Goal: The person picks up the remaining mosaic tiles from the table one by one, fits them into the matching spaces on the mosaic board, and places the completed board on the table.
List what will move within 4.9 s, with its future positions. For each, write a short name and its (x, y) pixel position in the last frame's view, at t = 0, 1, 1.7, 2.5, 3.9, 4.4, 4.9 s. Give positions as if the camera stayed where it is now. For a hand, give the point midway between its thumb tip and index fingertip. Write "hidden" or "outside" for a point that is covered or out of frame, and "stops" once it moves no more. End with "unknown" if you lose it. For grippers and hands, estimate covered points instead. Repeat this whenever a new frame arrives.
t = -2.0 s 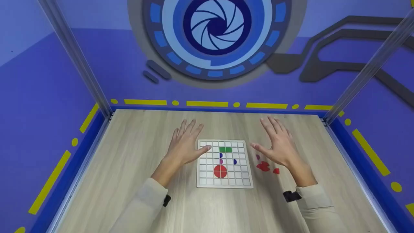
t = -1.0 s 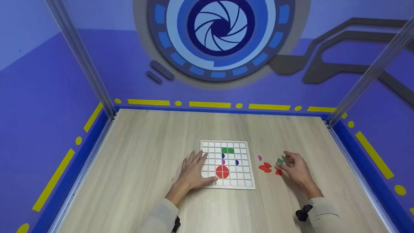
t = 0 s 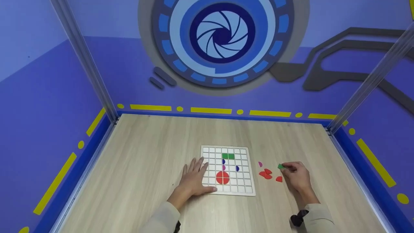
green square tile: (281, 166) (282, 166) (281, 166) (264, 159) (237, 156) stops
right hand: (285, 169) (285, 168) (284, 168) (269, 160) (240, 157) (240, 158) (257, 156)

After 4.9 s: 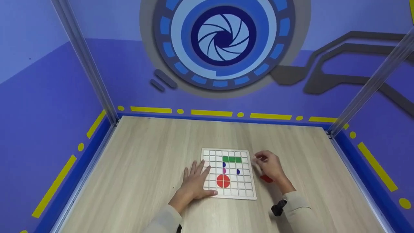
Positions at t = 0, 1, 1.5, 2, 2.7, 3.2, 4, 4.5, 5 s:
pink semicircle tile: hidden (261, 167) (261, 166) (261, 167) (256, 164) (242, 163) (237, 164) stops
right hand: (257, 159) (264, 168) (263, 169) (263, 168) (259, 167) (245, 164) (239, 166) stops

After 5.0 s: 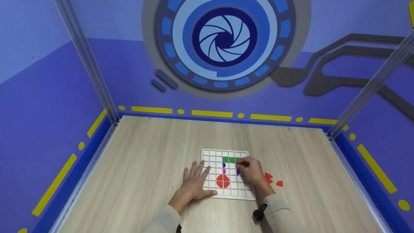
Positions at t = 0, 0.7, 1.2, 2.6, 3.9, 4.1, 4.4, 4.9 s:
red quarter-circle tile: (268, 175) (268, 175) hidden (269, 175) (236, 175) (234, 177) stops
right hand: (239, 166) (241, 166) (263, 167) (272, 176) (238, 175) (235, 178) stops

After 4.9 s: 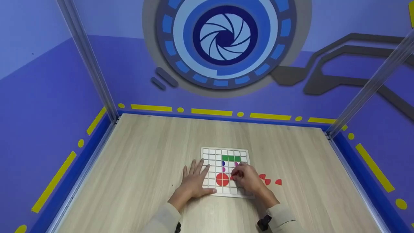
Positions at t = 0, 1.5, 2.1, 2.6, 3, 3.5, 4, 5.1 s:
red quarter-circle tile: (263, 176) (263, 176) (254, 171) (239, 174) (239, 176) stops
right hand: (234, 178) (266, 177) (257, 172) (243, 175) (242, 177) (242, 178) (257, 175) (267, 183)

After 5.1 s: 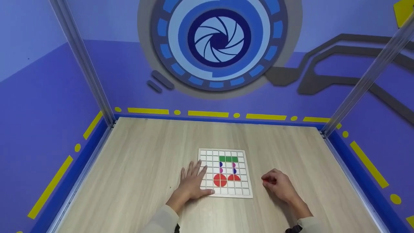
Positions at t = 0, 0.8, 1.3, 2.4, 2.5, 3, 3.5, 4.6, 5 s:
red quarter-circle tile: (265, 180) (262, 178) (261, 178) (255, 176) (251, 175) (234, 179) (231, 182) stops
right hand: (264, 182) (263, 181) (261, 179) (257, 175) (254, 175) (236, 180) (233, 184) stops

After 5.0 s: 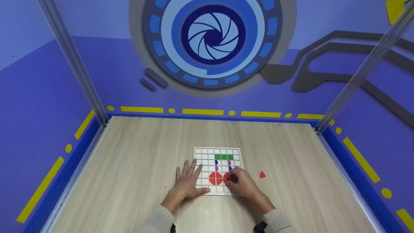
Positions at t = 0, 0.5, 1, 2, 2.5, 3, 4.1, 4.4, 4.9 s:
red quarter-circle tile: (262, 175) (262, 175) (262, 175) (263, 175) (269, 175) (254, 173) (233, 180) stops
right hand: (228, 183) (228, 183) (234, 179) (265, 176) (268, 177) (256, 175) (236, 181) stops

